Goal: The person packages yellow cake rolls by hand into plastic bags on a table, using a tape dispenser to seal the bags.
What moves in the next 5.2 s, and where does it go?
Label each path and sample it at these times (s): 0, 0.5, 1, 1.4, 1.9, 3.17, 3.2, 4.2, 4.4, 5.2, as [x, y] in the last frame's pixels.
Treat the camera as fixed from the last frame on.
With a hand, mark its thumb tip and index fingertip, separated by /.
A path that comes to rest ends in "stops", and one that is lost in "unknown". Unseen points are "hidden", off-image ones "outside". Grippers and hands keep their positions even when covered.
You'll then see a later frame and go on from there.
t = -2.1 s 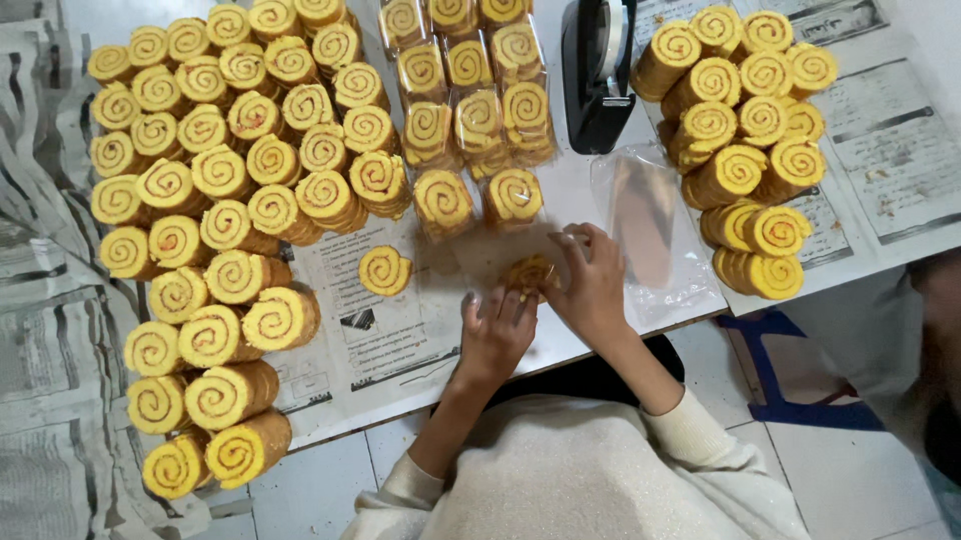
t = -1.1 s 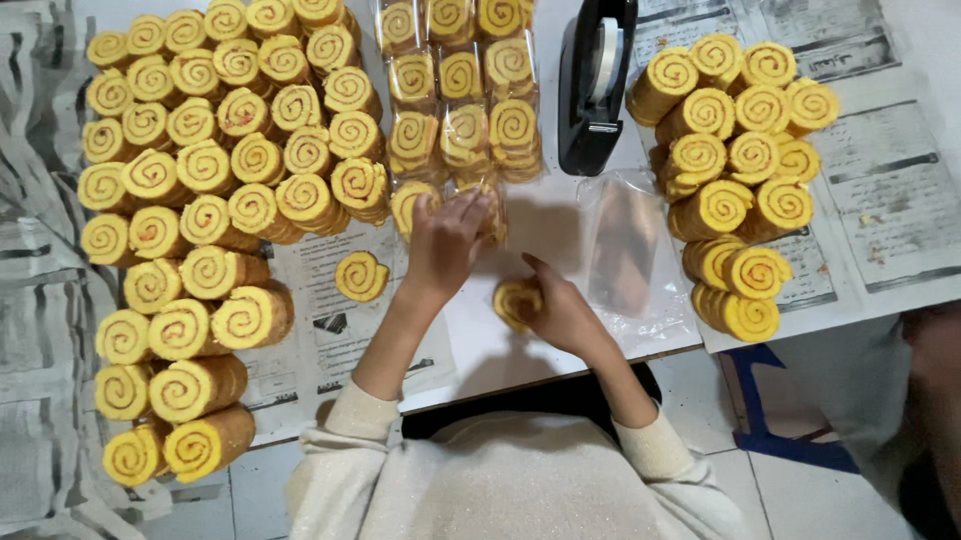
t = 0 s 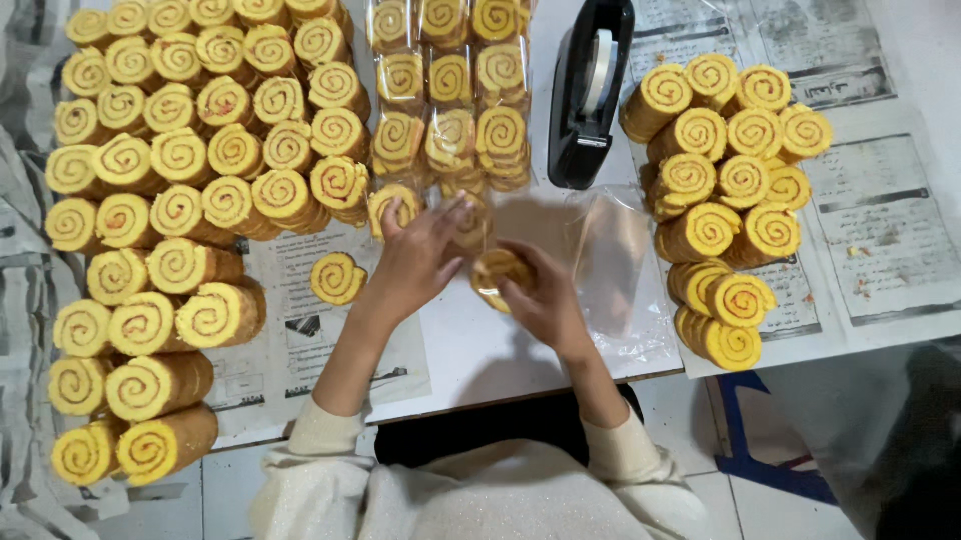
wrapped yellow cake roll slice: [500, 276] [471, 222] [463, 214] [465, 213] [468, 210] [467, 200] [472, 202] [465, 202] [452, 190] [452, 190]
left hand: [462, 259]/[471, 202] [388, 249]/[348, 214] [397, 242]/[373, 216] [398, 236]/[367, 211] [407, 235]/[373, 206] [415, 232]/[367, 213] [418, 237]/[367, 219] [432, 241]/[445, 223] [423, 247]/[442, 226] [556, 317]/[557, 275]
right hand: [498, 277]/[501, 233] [469, 222]/[504, 201] [449, 207]/[464, 194] [459, 223]/[472, 216] [455, 216]/[461, 208] [465, 209]/[496, 205] [473, 210]/[504, 206] [484, 217]/[503, 198] [463, 226]/[489, 198] [602, 283]/[635, 282]

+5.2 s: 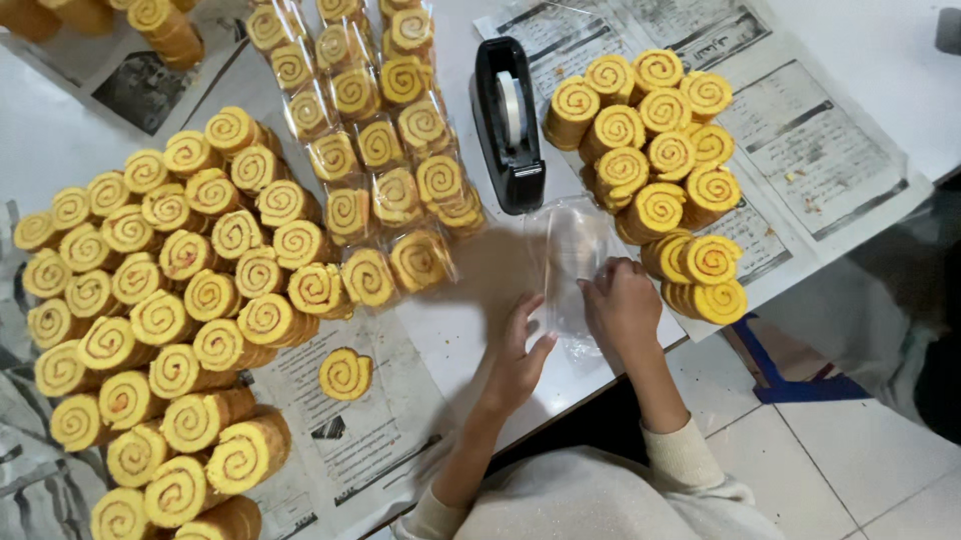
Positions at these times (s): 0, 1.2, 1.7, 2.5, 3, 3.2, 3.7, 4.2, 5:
yellow cake roll slice: [345, 374] [345, 374] [338, 377] [461, 343] [462, 354] [464, 355] [464, 355] [465, 359] [453, 354]
small clear plastic bag: [572, 278] [472, 378] [465, 378] [455, 377] [456, 386] [473, 391] [475, 382] [467, 369] [450, 352]
left hand: [555, 336]/[541, 297] [461, 381]/[452, 368] [468, 403]/[450, 388] [481, 410]/[448, 369] [481, 407]/[435, 362] [508, 440]/[475, 397] [478, 396]/[465, 389] [460, 365]/[446, 356] [473, 380]/[471, 360]
right hand: [584, 287]/[612, 275] [495, 367]/[479, 347] [379, 398]/[319, 379] [448, 368]/[462, 320] [474, 390]/[464, 324] [492, 395]/[480, 363] [499, 386]/[493, 380] [483, 354]/[485, 350] [477, 343]/[462, 341]

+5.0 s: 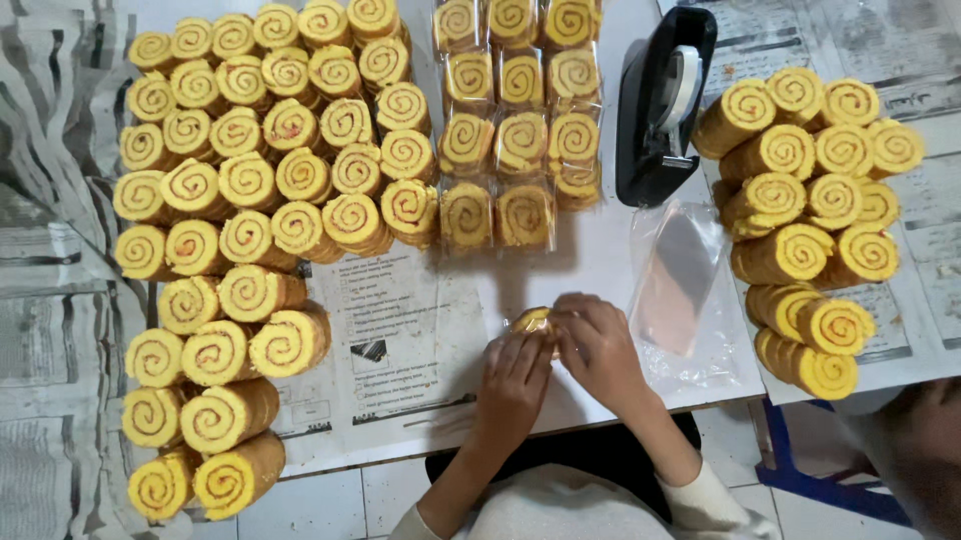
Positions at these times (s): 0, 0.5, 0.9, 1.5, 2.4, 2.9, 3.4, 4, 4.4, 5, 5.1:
yellow cake roll slice: [536, 328] [544, 328] [537, 315] [544, 318] [565, 285] [572, 280] [571, 279] [571, 275] [573, 280] [568, 271] [568, 272]
small clear plastic bag: [536, 326] [543, 319] [538, 312] [544, 313] [568, 285] [577, 281] [576, 280] [574, 275] [576, 280] [569, 272] [568, 272]
left hand: [546, 361]/[551, 340] [546, 359]/[552, 335] [540, 343]/[548, 329] [545, 333]/[538, 313] [558, 304]/[556, 291] [553, 307]/[563, 290] stops
right hand: [565, 327]/[549, 318] [556, 302]/[546, 283] [550, 319]/[539, 313] [554, 325]/[547, 322] [708, 178]/[711, 160] [686, 147]/[683, 148] [681, 156]/[685, 162] [674, 169]/[678, 178] [680, 180]/[675, 190] [577, 281]/[591, 270] [580, 279]/[589, 275]

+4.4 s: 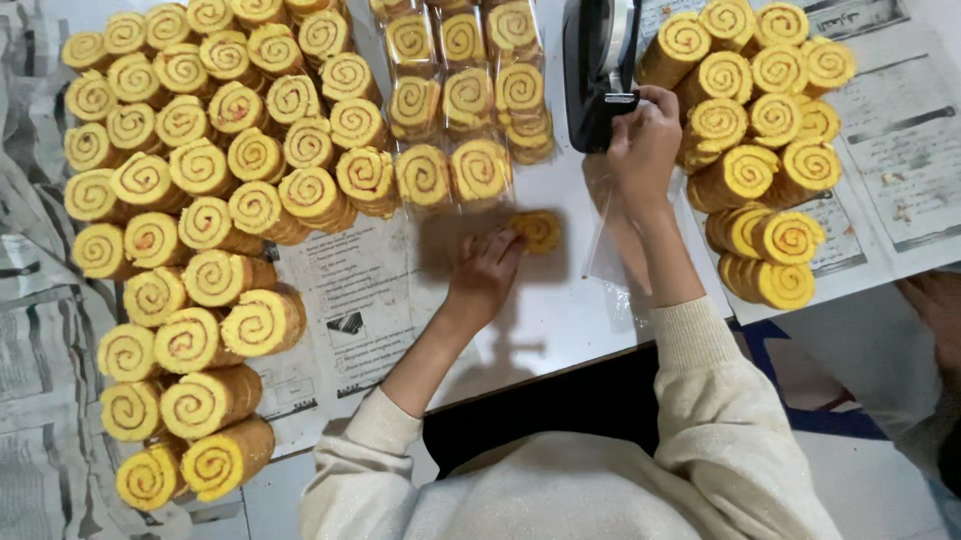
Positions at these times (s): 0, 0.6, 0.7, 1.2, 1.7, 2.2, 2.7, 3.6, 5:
yellow cake roll slice: [536, 231] [532, 225] [531, 226] [531, 226] [528, 227] [534, 240] [542, 191] stops
small clear plastic bag: [539, 231] [532, 225] [531, 226] [531, 226] [528, 227] [534, 240] [542, 191] stops
left hand: [512, 260]/[521, 243] [515, 256]/[524, 244] [517, 258]/[525, 245] [516, 252]/[521, 247] [515, 251]/[525, 251] [524, 257]/[523, 257] [531, 260]/[532, 243] [527, 263]/[535, 252] [345, 345]/[291, 351]
right hand: [625, 119]/[622, 130] [542, 235]/[554, 222] [544, 233]/[553, 226] [539, 235]/[545, 232] [538, 247]/[545, 239] [540, 241]/[542, 219] [539, 211]/[547, 191] [617, 246]/[613, 235] [492, 269]/[483, 252]

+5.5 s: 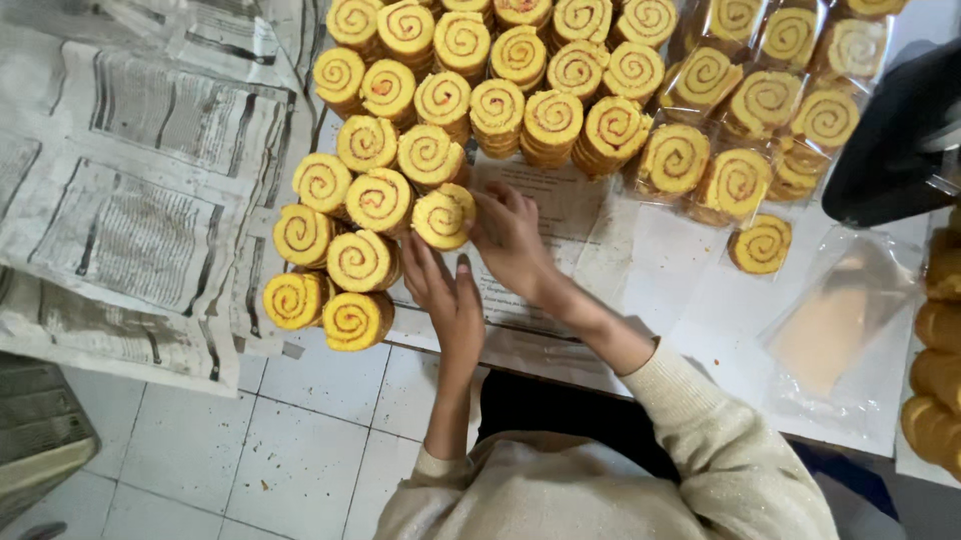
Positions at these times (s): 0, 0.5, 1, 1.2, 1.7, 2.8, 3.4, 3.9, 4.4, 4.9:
yellow cake roll slice: [443, 216] [500, 236] [667, 277] [666, 286] [686, 288] [702, 292] [701, 291] [704, 288] [688, 305] [689, 301]
small clear plastic bag: hidden hidden [646, 330] [646, 330] [662, 313] [693, 320] [694, 305] [701, 292] [697, 291] [688, 296]
left hand: [461, 265]/[413, 231] [495, 271]/[454, 240] [638, 316]/[632, 273] [634, 324]/[633, 291] [654, 332]/[655, 286] [659, 345]/[654, 339] [677, 293]/[672, 291] [683, 328]/[702, 306] [669, 336]/[691, 318] [671, 327]/[696, 312]
right hand: [467, 224]/[469, 193] [511, 234]/[522, 198] [672, 286]/[690, 251] [673, 294]/[688, 257] [663, 318]/[698, 254] [694, 366]/[704, 340] [724, 299]/[738, 299] [703, 319]/[702, 311] [711, 256]/[712, 249] [695, 280]/[699, 283]

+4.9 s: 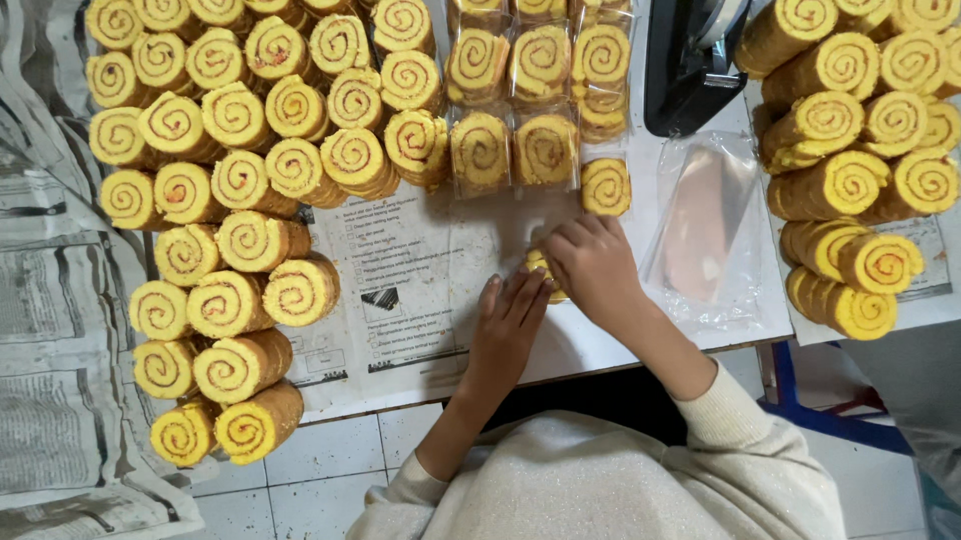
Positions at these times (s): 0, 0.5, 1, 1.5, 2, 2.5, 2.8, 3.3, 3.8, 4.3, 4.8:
yellow cake roll slice: [547, 273] [547, 270] [555, 264] [565, 253] [566, 253] [568, 252] [567, 254] [563, 252] [563, 257] stops
small clear plastic bag: [545, 267] [547, 270] [557, 264] [571, 254] [572, 255] [575, 253] [572, 254] [563, 252] [563, 257] stops
left hand: [538, 305]/[553, 282] [537, 295]/[541, 271] [534, 284]/[547, 266] [554, 277]/[557, 259] [557, 280]/[556, 258] [558, 279]/[558, 258] [558, 279]/[562, 262] [555, 282]/[555, 267] [559, 281]/[553, 258] [549, 280]/[542, 240] [547, 287]/[512, 235]
right hand: [544, 251]/[550, 251] [554, 281]/[549, 274] [575, 278]/[571, 249] [728, 49]/[717, 78] [707, 110]/[709, 127] [705, 101]/[715, 108] [706, 117]/[725, 125] [568, 254]/[576, 253] [588, 250]/[593, 252] [585, 307]/[584, 297] [530, 345]/[543, 327]

